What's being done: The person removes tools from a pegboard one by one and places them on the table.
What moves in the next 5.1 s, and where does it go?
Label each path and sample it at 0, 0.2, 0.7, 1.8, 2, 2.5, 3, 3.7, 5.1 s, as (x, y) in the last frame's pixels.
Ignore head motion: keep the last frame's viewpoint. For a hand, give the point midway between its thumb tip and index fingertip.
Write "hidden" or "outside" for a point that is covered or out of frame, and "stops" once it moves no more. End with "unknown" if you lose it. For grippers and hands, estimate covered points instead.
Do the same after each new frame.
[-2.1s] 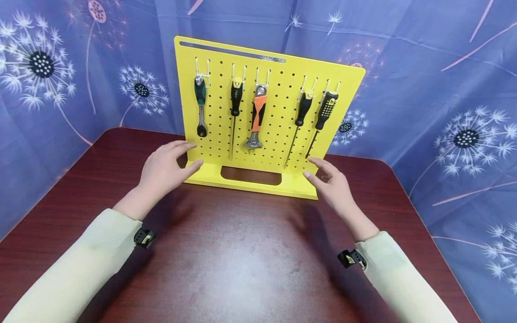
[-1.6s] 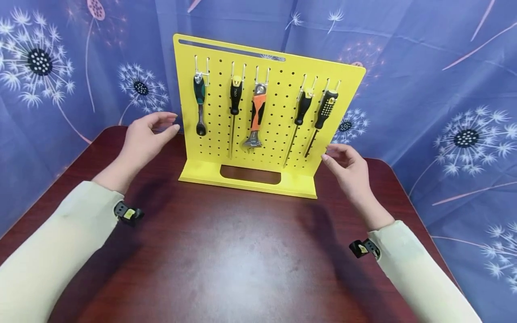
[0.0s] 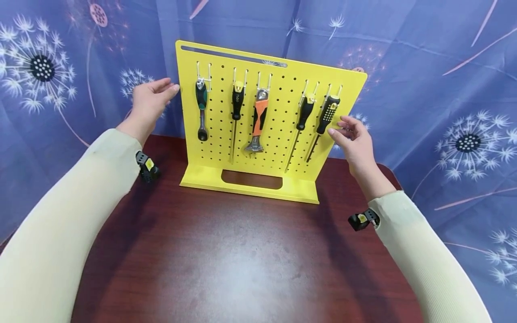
screwdriver with yellow-dotted black handle: (322, 129) (322, 129) (322, 129) (320, 127) (320, 128) (323, 130) (323, 132) (325, 134) (330, 142)
left hand: (176, 79) (178, 77) (183, 78) (188, 84) stops
right hand: (338, 123) (338, 121) (337, 113) (332, 114) (332, 113) (333, 115) (334, 116) (336, 118) (342, 125)

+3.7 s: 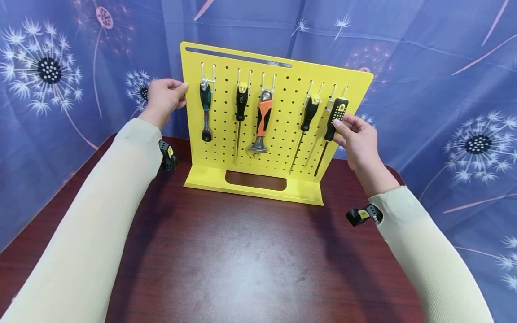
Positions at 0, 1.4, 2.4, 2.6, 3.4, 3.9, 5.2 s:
screwdriver with yellow-dotted black handle: (330, 135) (335, 144) (342, 168) (342, 171) (340, 188) (338, 193) (331, 202)
right hand: (341, 119) (347, 126) (350, 150) (351, 154) (346, 170) (344, 179) (338, 189)

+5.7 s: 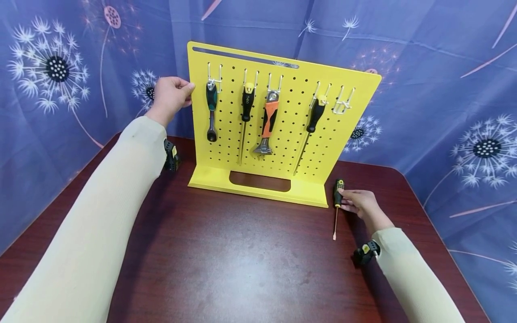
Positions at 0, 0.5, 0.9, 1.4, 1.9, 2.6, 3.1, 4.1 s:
right hand: (342, 192) (341, 192) (341, 192) (343, 191) (354, 183) (361, 137) (345, 127) (322, 119)

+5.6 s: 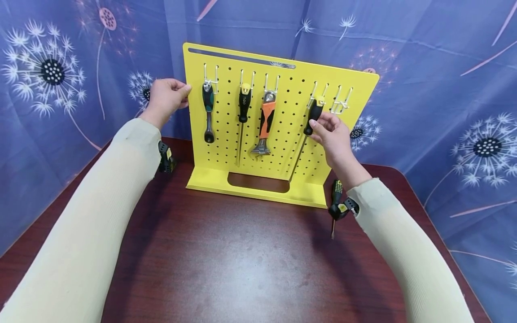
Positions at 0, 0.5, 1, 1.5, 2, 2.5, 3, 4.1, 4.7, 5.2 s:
long black-handled flathead screwdriver: (308, 134) (309, 135) (310, 138) (311, 139) (312, 140) (313, 141) (318, 145) (348, 182) (352, 198) (351, 205)
right hand: (315, 118) (316, 119) (318, 120) (319, 121) (319, 121) (320, 122) (327, 126) (356, 164) (358, 177) (354, 188)

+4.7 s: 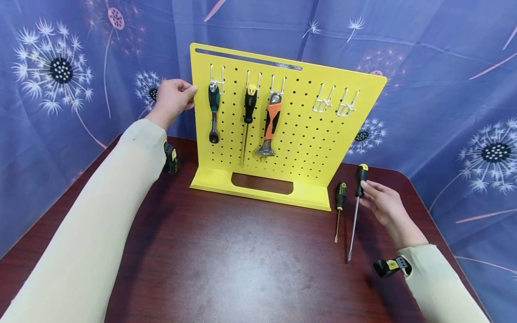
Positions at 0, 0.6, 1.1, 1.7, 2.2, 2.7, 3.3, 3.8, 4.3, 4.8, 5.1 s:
long black-handled flathead screwdriver: (358, 201) (356, 208) stops
right hand: (363, 180) (360, 191) unknown

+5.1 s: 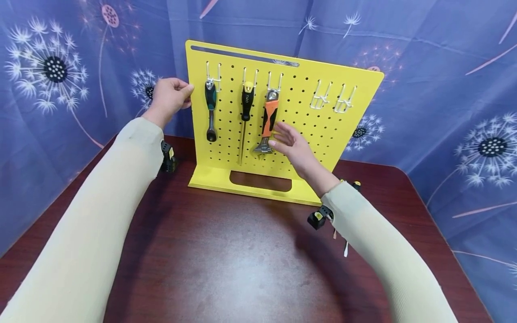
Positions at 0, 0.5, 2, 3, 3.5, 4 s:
orange and black adjustable wrench: (268, 123) (268, 123) (269, 130) (270, 129) (272, 131) (275, 135)
right hand: (276, 131) (272, 129) (271, 136) (272, 136) (274, 138) (277, 144)

